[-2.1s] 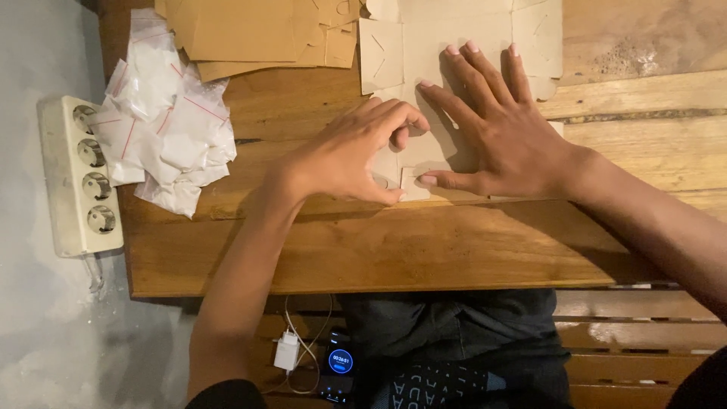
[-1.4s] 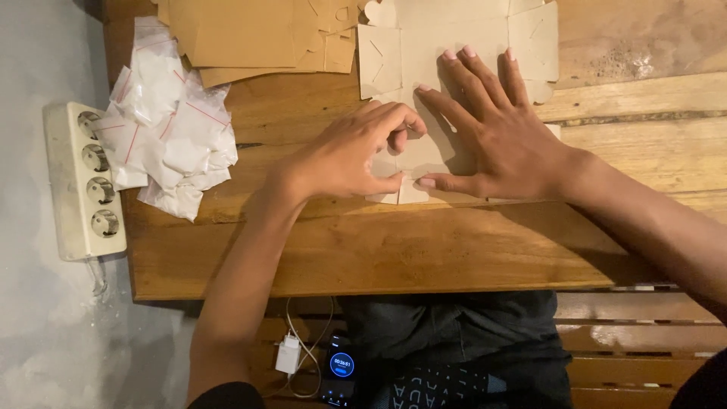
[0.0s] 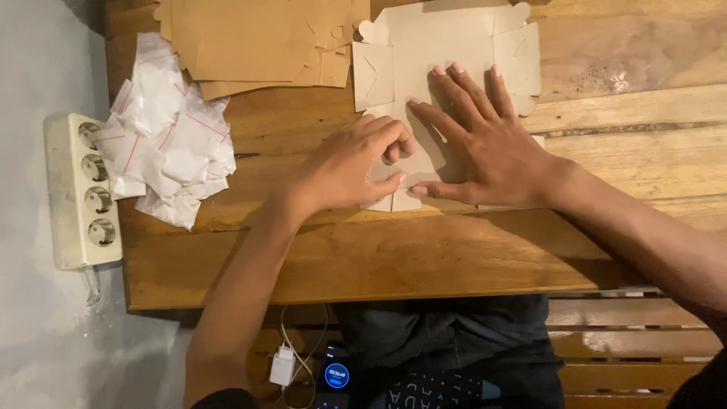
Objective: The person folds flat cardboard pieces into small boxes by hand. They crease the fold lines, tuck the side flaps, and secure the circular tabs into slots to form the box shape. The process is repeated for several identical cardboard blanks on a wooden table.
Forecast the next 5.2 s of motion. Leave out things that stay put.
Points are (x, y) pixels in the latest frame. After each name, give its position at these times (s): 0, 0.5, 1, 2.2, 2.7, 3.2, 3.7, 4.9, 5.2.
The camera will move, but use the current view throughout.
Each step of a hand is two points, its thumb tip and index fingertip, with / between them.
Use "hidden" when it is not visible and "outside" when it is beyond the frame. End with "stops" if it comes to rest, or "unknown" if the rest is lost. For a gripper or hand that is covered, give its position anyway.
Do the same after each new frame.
die-cut cardboard box blank: (446, 106) (449, 105) (464, 109) (461, 125) (460, 124) (461, 123) (462, 124) (455, 127) (455, 126)
left hand: (402, 177)/(401, 160) (392, 206)/(403, 193) (396, 207)/(420, 212) (467, 234)/(488, 156) stops
right hand: (419, 195)/(407, 99) (542, 193)/(519, 166) (545, 191)/(490, 201) (568, 132)/(550, 123) (579, 131)/(553, 132) (562, 119)/(552, 135) (553, 113)/(564, 142) (588, 144)/(553, 137) (581, 144)/(549, 140)

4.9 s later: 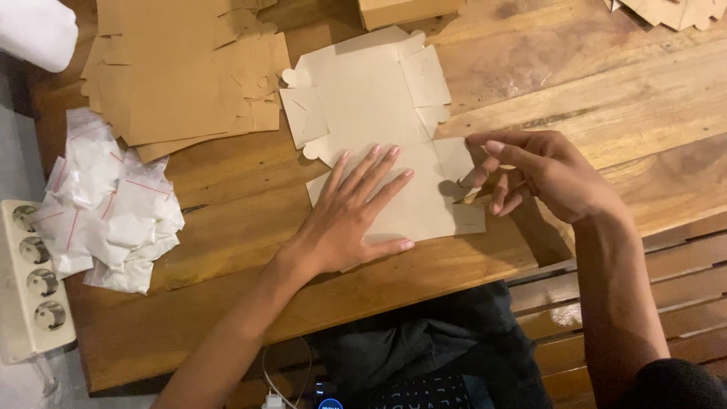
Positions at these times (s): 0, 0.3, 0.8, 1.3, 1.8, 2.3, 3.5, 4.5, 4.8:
left hand: (411, 244)/(412, 171) (412, 244)/(412, 171) (412, 244)/(412, 170) (413, 243)/(423, 180) (411, 221)/(411, 202) (410, 219)/(409, 203) (414, 230)/(411, 214) stops
right hand: (491, 147)/(466, 144) (486, 148)/(463, 147) (493, 143)/(467, 146) (445, 169)/(438, 177) (430, 188)/(372, 114) (424, 190)/(367, 104) (428, 198)/(390, 70) (427, 224)/(375, 92) (432, 190)/(396, 56)

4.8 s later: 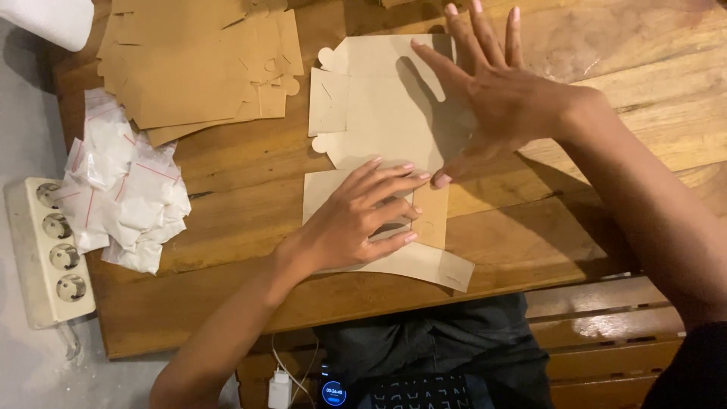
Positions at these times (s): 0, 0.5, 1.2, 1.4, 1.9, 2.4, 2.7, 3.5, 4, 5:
left hand: (415, 234)/(415, 216) (414, 235)/(413, 215) (413, 234)/(414, 214) (413, 235)/(415, 216) (414, 235)/(414, 213) (412, 234)/(415, 215) (413, 235)/(419, 201) (413, 236)/(421, 186) stops
right hand: (440, 192)/(410, 38) (434, 232)/(379, 95) (440, 191)/(402, 60) (441, 191)/(404, 62) (427, 249)/(367, 124) (441, 194)/(395, 79) (439, 202)/(394, 77) (431, 264)/(359, 137) (441, 199)/(392, 82) (430, 249)/(365, 114)

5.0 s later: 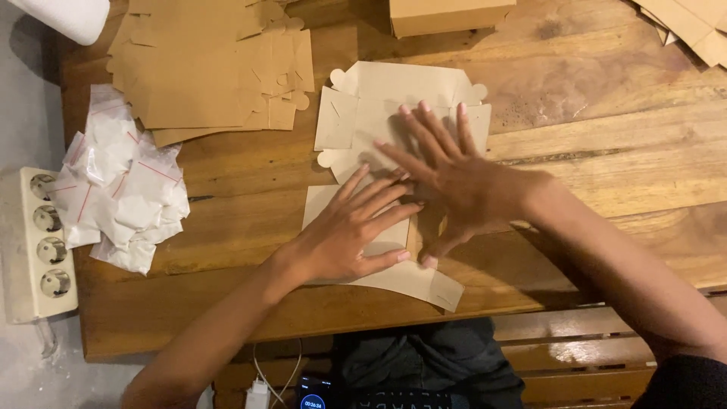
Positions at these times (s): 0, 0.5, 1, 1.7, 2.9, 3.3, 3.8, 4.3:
right hand: (424, 268)/(372, 136) (437, 211)/(413, 82) (425, 241)/(390, 112) (425, 250)/(382, 127) (423, 278)/(367, 155) (433, 227)/(397, 105) (430, 245)/(392, 118) (426, 266)/(373, 137)

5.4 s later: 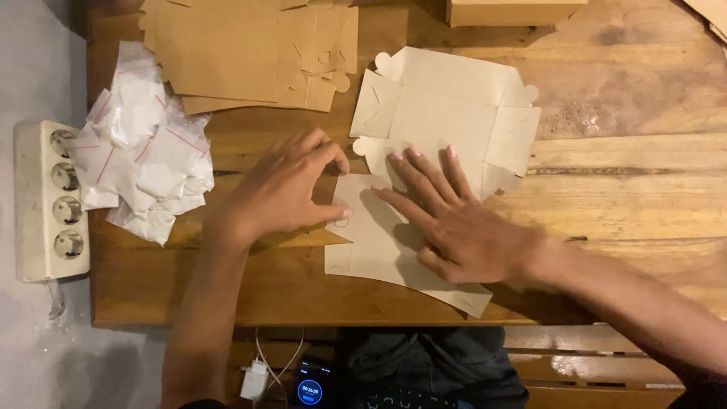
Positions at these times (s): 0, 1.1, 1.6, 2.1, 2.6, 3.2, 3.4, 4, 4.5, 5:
die-cut cardboard box blank: (432, 173) (428, 156) stops
left hand: (348, 215)/(338, 177) (372, 192)/(379, 158) (382, 245)/(385, 150) (379, 208)/(379, 154) (374, 192)/(376, 155) (379, 239)/(385, 154) (381, 249)/(385, 155) (373, 189)/(379, 156) (372, 200)/(374, 164) (379, 244)/(382, 170)
right hand: (410, 248)/(372, 180) (410, 206)/(396, 184) (390, 225)/(406, 189) (392, 235)/(382, 186) (391, 235)/(380, 186) (393, 234)/(384, 184) (393, 234)/(384, 186) (393, 235)/(388, 187) (392, 233)/(386, 187) (395, 235)/(383, 181)

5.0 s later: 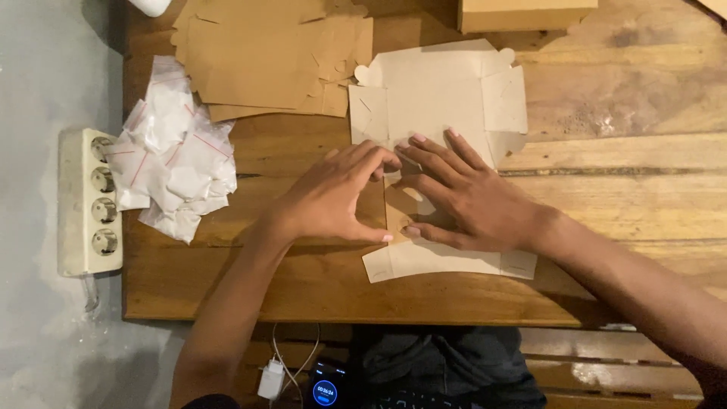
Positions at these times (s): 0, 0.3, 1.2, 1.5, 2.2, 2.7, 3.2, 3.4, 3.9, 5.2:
die-cut cardboard box blank: (441, 159) (441, 159) (441, 158) (442, 159) (447, 166) (455, 116) (414, 179) (411, 188) (416, 190) (398, 205)
left hand: (393, 243)/(395, 172) (391, 222)/(394, 170) (389, 197)/(389, 171) (392, 220)/(392, 169) (372, 216)/(394, 190) (341, 137)/(350, 108) (345, 142)/(340, 133) (347, 147)/(328, 139) (413, 180)/(389, 142) (446, 263)/(450, 204)
right hand: (408, 235)/(396, 183) (409, 234)/(393, 182) (409, 236)/(401, 187) (409, 235)/(395, 186) (528, 202)/(468, 205) (563, 168)/(549, 160) (505, 137)/(510, 140) (492, 151)/(501, 158) (475, 147)/(463, 143) (476, 215)/(516, 120)

